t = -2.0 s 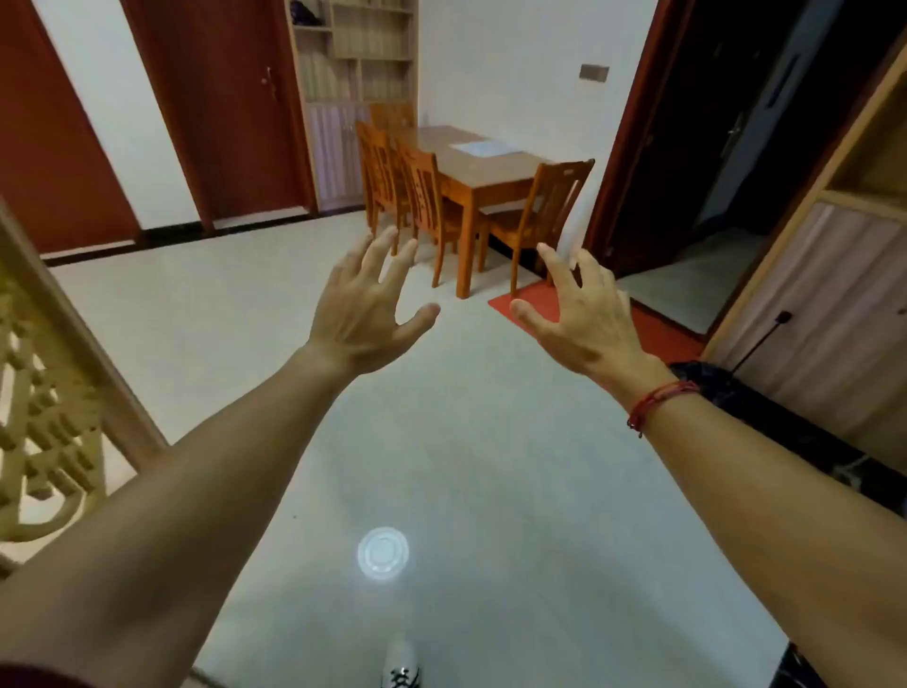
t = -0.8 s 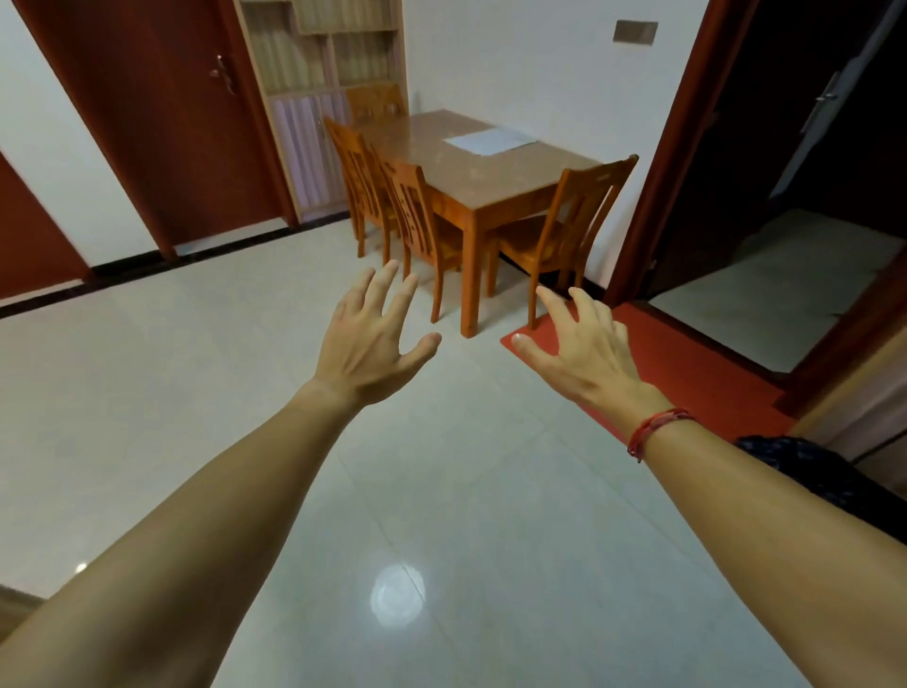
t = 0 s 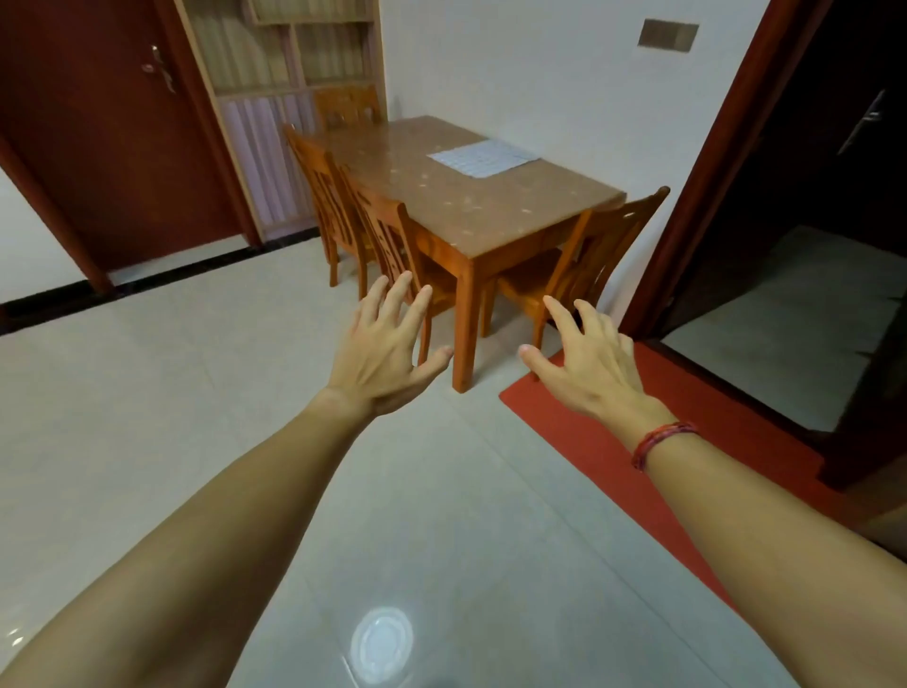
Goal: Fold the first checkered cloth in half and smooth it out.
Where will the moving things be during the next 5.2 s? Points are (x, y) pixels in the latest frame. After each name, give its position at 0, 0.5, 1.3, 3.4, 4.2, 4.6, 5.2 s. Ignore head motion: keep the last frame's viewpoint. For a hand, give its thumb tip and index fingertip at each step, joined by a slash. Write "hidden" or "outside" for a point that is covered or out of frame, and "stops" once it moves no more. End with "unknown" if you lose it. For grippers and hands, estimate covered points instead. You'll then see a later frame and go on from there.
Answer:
left hand: (452, 340)/(423, 284) (459, 244)/(437, 213) (465, 176)/(450, 156) (467, 134)/(460, 130) (471, 167)/(468, 161) (470, 169)/(469, 171) (474, 156)/(471, 158)
right hand: (528, 342)/(551, 294) (522, 249)/(538, 218) (503, 181)/(514, 164) (484, 137)/(492, 137) (483, 172)/(487, 166) (483, 174)/(484, 172) (485, 176)/(488, 164)

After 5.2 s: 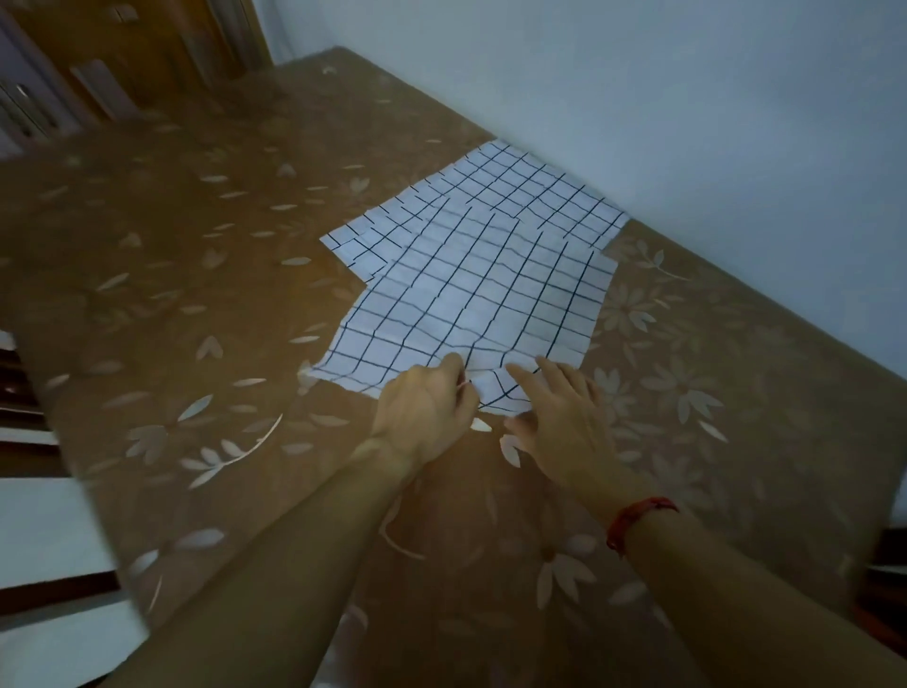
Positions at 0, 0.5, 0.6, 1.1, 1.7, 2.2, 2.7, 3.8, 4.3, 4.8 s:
white checkered cloth: (475, 301) (486, 409) (513, 430) (590, 540) (545, 637) (536, 565) (524, 547) (520, 555) stops
left hand: (467, 376)/(454, 381) (475, 587)/(441, 509) (407, 587)/(410, 514) (367, 667)/(369, 682) (356, 645)/(325, 671) (397, 498)/(395, 516) (400, 468)/(398, 446) outside/(482, 664) outside/(377, 662) outside/(383, 655)
right hand: (509, 421)/(515, 366) (604, 524)/(581, 505) (641, 556)/(614, 528) (758, 673)/outside (727, 686)/(731, 681) (680, 562)/(688, 568) (654, 525)/(661, 523) outside/(531, 659) outside/(678, 627) outside/(682, 621)

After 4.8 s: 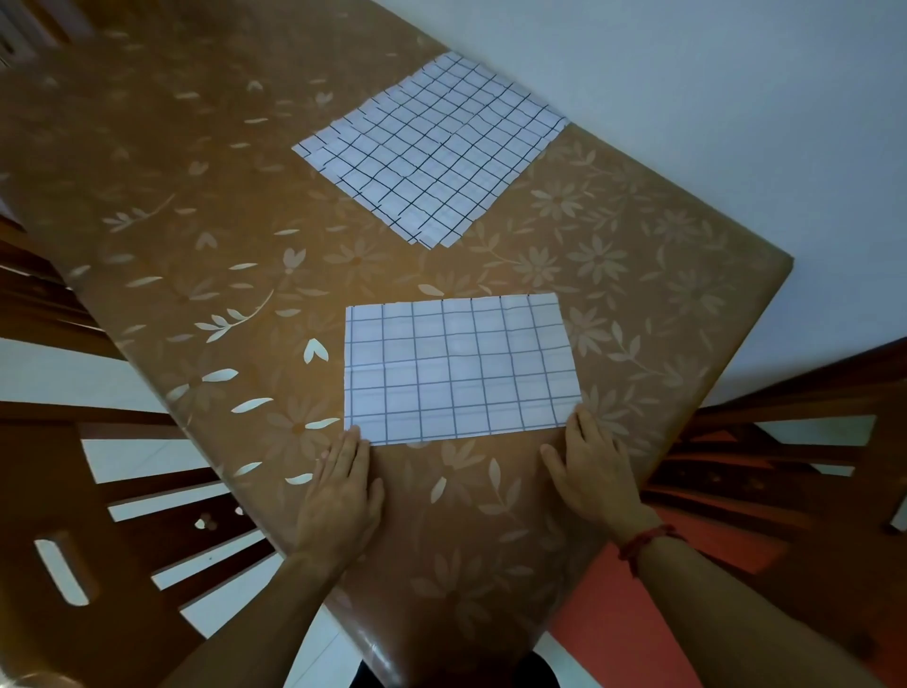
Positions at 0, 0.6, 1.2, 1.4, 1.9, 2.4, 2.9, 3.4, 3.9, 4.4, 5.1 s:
white checkered cloth: (459, 369) (457, 355) (462, 359) (459, 359) (463, 359) (463, 392) (440, 416) (443, 426) (438, 397) (435, 391) (435, 391)
left hand: (377, 475)/(364, 440) (473, 410)/(464, 360) (473, 409)/(464, 358) (461, 407)/(459, 353) (473, 444)/(467, 381) (431, 464)/(450, 412) (385, 498)/(416, 461) (383, 459)/(389, 451) (363, 400)/(361, 404) (366, 411)/(360, 400) (418, 475)/(411, 467)
right hand: (546, 440)/(575, 405) (557, 362)/(563, 366) (544, 338)/(552, 351) (547, 356)/(555, 363) (539, 409)/(538, 412) (568, 442)/(556, 421) (533, 468)/(530, 460) (521, 424)/(517, 437) (501, 391)/(507, 401) (502, 375)/(508, 384) (443, 480)/(453, 434)

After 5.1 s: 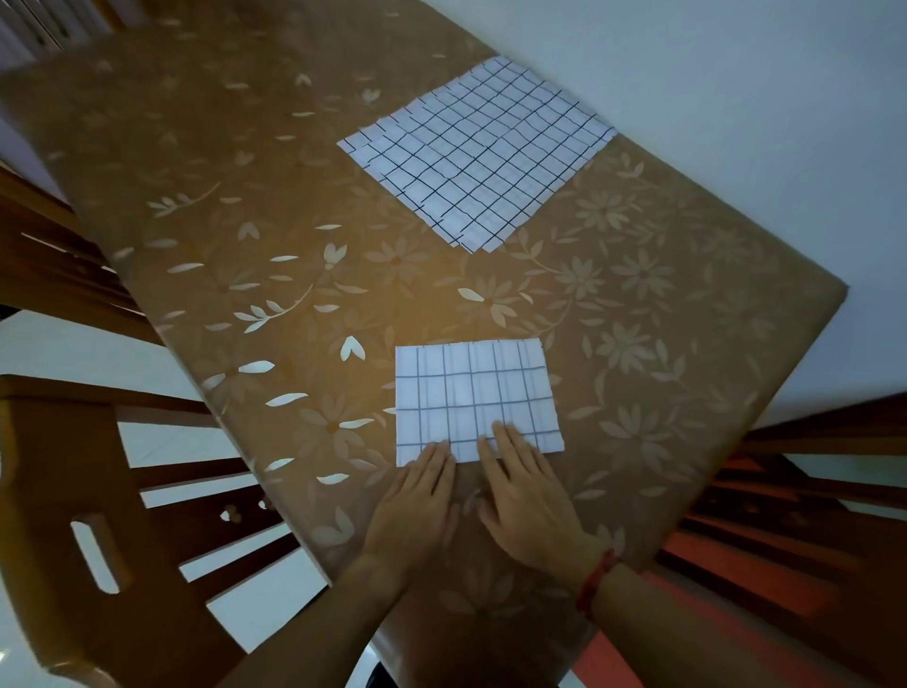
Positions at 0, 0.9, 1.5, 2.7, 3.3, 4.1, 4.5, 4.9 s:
white checkered cloth: (475, 397) (475, 397) (475, 397) (475, 394) (499, 393) (509, 448) (500, 454) (498, 429)
left hand: (455, 485)/(444, 475) (429, 496)/(419, 474) (429, 511)/(421, 475) (477, 469)/(470, 429) (485, 463)/(479, 418) (470, 515)/(481, 460) (447, 498)/(447, 479) (435, 470)/(434, 477)
right hand: (480, 491)/(490, 444) (445, 520)/(457, 465) (526, 491)/(547, 438) (526, 378)/(535, 390) (536, 427)/(542, 429) (570, 459)/(561, 450) (554, 483)/(545, 468) (549, 454)/(567, 465)

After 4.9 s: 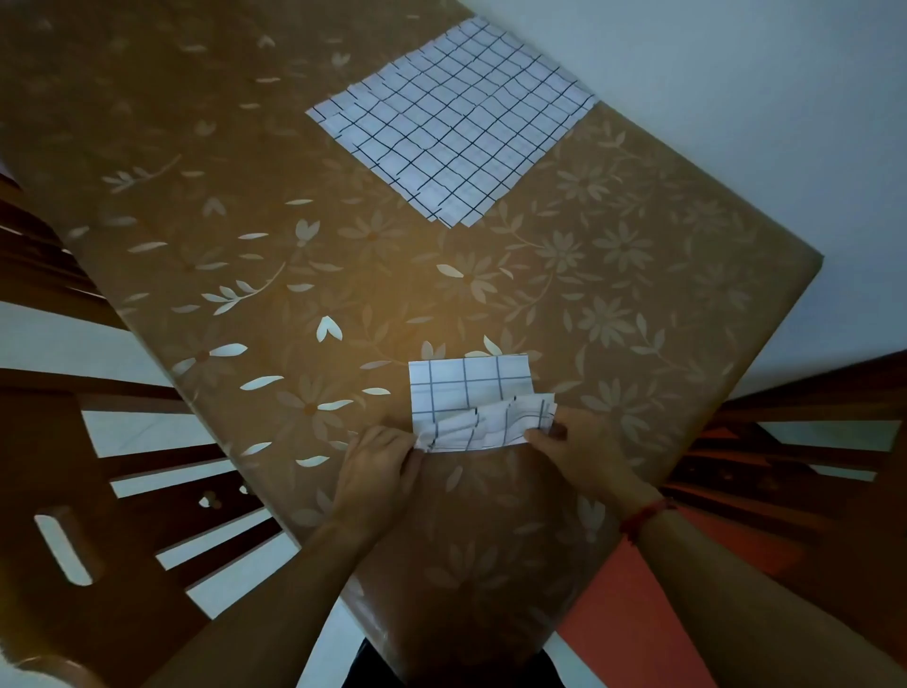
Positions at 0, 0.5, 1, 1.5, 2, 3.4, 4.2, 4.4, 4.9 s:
white checkered cloth: (476, 406) (469, 383) (467, 373) (466, 359) (466, 359) (473, 365) (478, 422) (479, 424) (472, 414)
left hand: (416, 449)/(415, 456) (415, 424)/(405, 398) (416, 416)/(412, 379) (417, 416)/(411, 376) (415, 417)/(410, 377) (430, 408)/(429, 364) (457, 456)/(444, 440) (456, 458)/(446, 441) (442, 450)/(439, 433)
right hand: (531, 429)/(548, 440) (521, 392)/(528, 400) (512, 380)/(527, 361) (428, 411)/(435, 374) (510, 408)/(510, 362) (511, 367)/(516, 373) (541, 441)/(537, 435) (509, 485)/(512, 435) (513, 440)/(505, 420)

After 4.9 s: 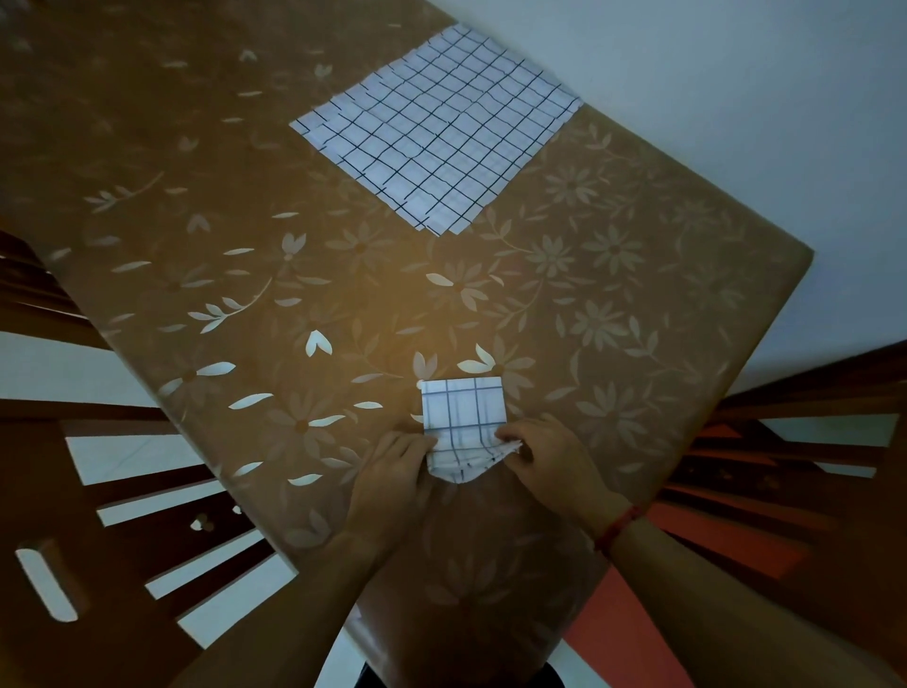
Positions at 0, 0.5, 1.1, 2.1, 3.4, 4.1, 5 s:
white checkered cloth: (465, 427) (465, 407) (460, 407) (458, 411) (465, 404) (575, 397) (620, 422)
left hand: (436, 463)/(433, 445) (429, 426)/(417, 405) (427, 429)/(426, 395) (425, 431)/(426, 396) (436, 408)/(423, 367) (529, 373)/(526, 369) (578, 390)/(587, 386)
right hand: (508, 450)/(500, 429) (493, 410)/(497, 390) (480, 412)/(488, 375) (489, 419)/(490, 382) (500, 397)/(513, 403) (621, 407)/(618, 400) (652, 448)/(655, 448)

